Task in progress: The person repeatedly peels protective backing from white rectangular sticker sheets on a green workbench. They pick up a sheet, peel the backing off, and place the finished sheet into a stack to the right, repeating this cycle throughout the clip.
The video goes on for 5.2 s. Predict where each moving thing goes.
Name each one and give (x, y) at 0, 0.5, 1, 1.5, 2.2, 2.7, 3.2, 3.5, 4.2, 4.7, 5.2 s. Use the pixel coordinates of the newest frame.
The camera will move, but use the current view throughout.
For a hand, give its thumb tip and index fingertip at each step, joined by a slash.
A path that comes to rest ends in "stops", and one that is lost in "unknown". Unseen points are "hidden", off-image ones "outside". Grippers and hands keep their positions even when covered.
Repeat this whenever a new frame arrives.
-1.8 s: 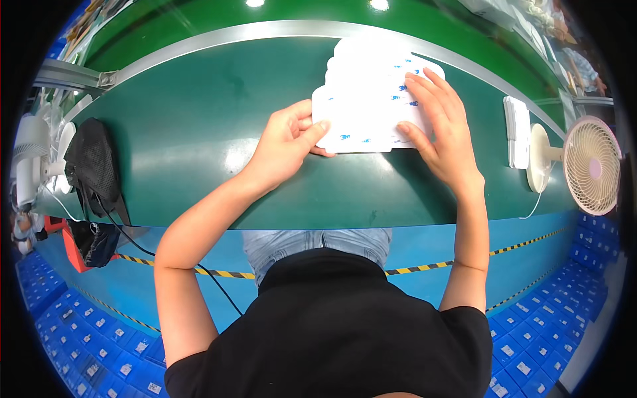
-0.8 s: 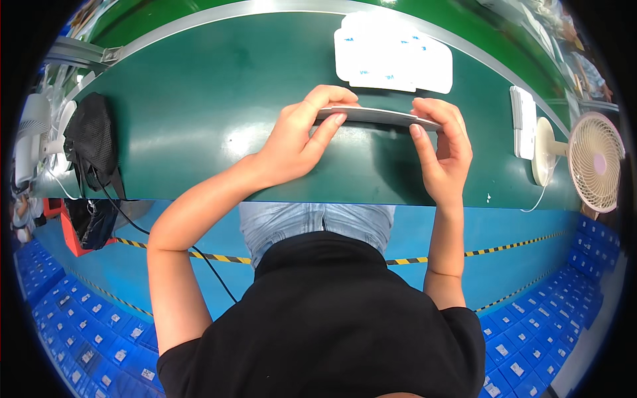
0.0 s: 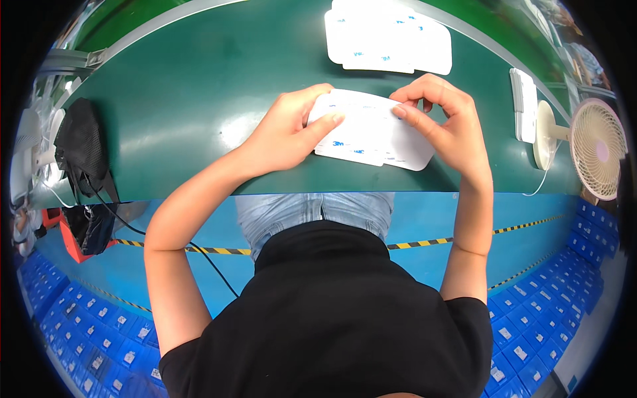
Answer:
bunch of white sticker sheets: (371, 129) (364, 144) (361, 156) (359, 154) (358, 159) (363, 158) (360, 159) (359, 160) (354, 163) (355, 162) (359, 160)
left hand: (341, 119)/(343, 113) (343, 113)/(342, 107) (333, 127)/(334, 124) (350, 183)/(335, 127) (358, 189)/(348, 129) (371, 194)/(359, 132) (358, 198)/(350, 137) (338, 182)/(354, 139) (327, 163)/(339, 149) (353, 187)/(336, 143) (346, 192)/(350, 154)
right hand: (398, 109)/(399, 101) (379, 118)/(383, 115) (381, 139)/(379, 128) (388, 146)/(380, 126) (346, 175)/(360, 132) (355, 191)/(371, 136) (359, 197)/(374, 139) (359, 195)/(371, 139) (372, 174)/(368, 153) (356, 186)/(366, 147) (365, 193)/(363, 184)

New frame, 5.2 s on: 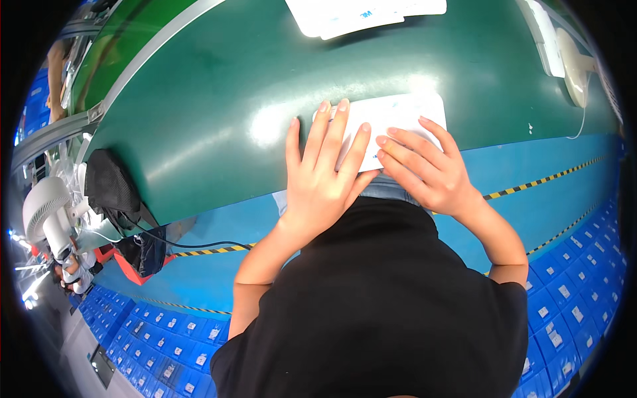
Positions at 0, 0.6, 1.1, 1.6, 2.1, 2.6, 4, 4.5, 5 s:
bunch of white sticker sheets: (378, 130) (383, 128) (379, 118) (372, 108) (370, 106) (364, 100) (355, 105) (362, 106) (361, 105)
left hand: (374, 167)/(366, 126) (359, 162)/(364, 151) (348, 161)/(353, 147) (347, 151)/(350, 144) (352, 147)/(356, 136) (353, 139)/(357, 133) (353, 170)/(352, 140) (343, 173)/(342, 148) (347, 170)/(343, 142)
right hand: (394, 164)/(388, 155) (405, 171)/(396, 160) (401, 159)/(392, 148) (395, 152)/(387, 140) (393, 137)/(389, 128) (381, 137)/(382, 116) (393, 133)/(411, 103) (403, 128)/(420, 102) (386, 136)/(412, 98)

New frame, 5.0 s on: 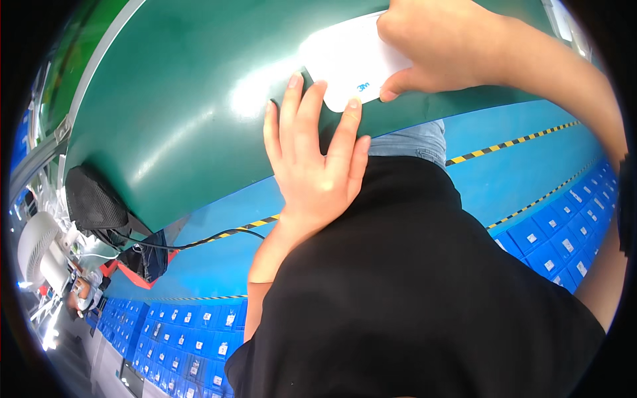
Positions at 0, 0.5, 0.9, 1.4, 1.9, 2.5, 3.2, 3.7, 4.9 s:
bunch of white sticker sheets: (371, 57) (379, 51) (383, 51) (385, 51) (399, 52) (434, 45) (397, 44) (402, 30) hidden
left hand: (360, 134)/(353, 101) (375, 127)/(363, 88) (374, 127)/(362, 91) (357, 128)/(345, 93) (351, 144)/(325, 93) (314, 96)/(301, 52) (342, 96)/(330, 52) (311, 78)/(334, 62) (305, 100)/(310, 81)
right hand: (405, 91)/(430, 48) (415, 91)/(424, 50) (423, 90)/(426, 47) (409, 82)/(412, 42) (386, 12)/(387, 1) outside outside (460, 2)/outside unknown

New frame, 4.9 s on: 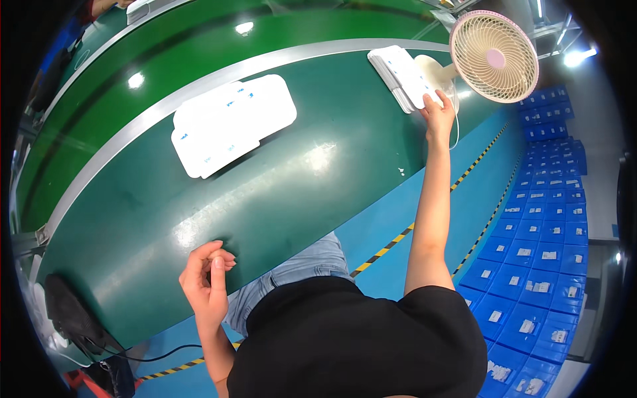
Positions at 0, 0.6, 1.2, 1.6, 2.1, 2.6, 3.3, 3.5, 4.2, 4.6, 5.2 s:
bunch of white sticker sheets: (408, 76) (403, 76) (395, 68) (398, 77) stops
bunch of white sticker sheets: (236, 126) (236, 126) (236, 126) (236, 126) (236, 137) (240, 146) (242, 151) (238, 162) (239, 205) (246, 204) (248, 210)
left hand: (217, 256)/(218, 243) (220, 254)/(221, 243) (222, 253)/(221, 242) (229, 250)/(226, 239) (196, 189)/(201, 171) (204, 172)/(209, 159) (204, 177)/(208, 164) (204, 189)/(205, 170) (216, 226)/(205, 199) (225, 227)/(223, 211) (225, 227)/(225, 219)
right hand: (425, 93)/(432, 90) (415, 99)/(426, 93) (384, 77)/(392, 69) (314, 97)/(322, 56) (244, 179)/(225, 122) (243, 166)/(227, 108) (248, 163)/(231, 110) (251, 150)/(237, 98) (270, 187)/(240, 185) (273, 187)/(249, 168) (279, 186)/(262, 179)

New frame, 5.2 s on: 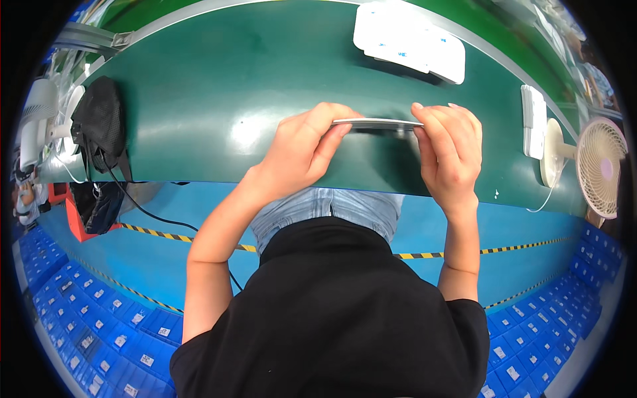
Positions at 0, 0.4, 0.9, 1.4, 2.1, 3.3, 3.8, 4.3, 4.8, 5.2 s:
bunch of white sticker sheets: (378, 123) (382, 141) (372, 142) (369, 152) (370, 153) (367, 156) (366, 161) (365, 159) (363, 163) (362, 158)
left hand: (345, 122)/(351, 114) (343, 129)/(341, 128) (350, 116)/(348, 109) (345, 123)/(342, 117) (358, 198)/(341, 130) (362, 194)/(356, 135) (343, 166)/(354, 141) (339, 179)/(349, 140) (331, 157)/(348, 142) (346, 175)/(351, 135)
right hand: (417, 125)/(416, 106) (412, 127)/(414, 105) (389, 119)/(393, 115) (391, 137)/(391, 128) (389, 143)/(389, 125) (349, 197)/(381, 140) (346, 195)/(382, 143) (345, 192)/(377, 140) (362, 180)/(376, 147) (358, 188)/(375, 147)

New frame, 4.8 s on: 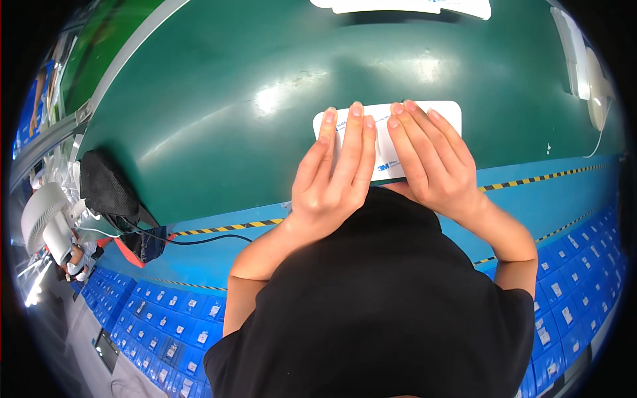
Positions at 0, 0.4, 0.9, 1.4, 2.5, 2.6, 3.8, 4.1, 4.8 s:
bunch of white sticker sheets: (385, 141) (384, 132) (384, 139) (386, 138) (387, 126) (387, 126) (377, 123) (378, 121) (378, 117)
left hand: (346, 143)/(360, 120) (371, 152)/(362, 111) (377, 178)/(364, 129) (371, 175)/(366, 146) (351, 169)/(356, 165) (351, 167)/(356, 165) (352, 175)/(364, 158) (360, 182)/(359, 155) (361, 179)/(360, 153)
right hand: (388, 164)/(396, 119) (386, 169)/(394, 120) (407, 170)/(408, 151) (406, 177)/(399, 167) (410, 167)/(404, 158) (411, 165)/(407, 159) (395, 156)/(414, 126) (395, 159)/(413, 130) (405, 149)/(425, 118)

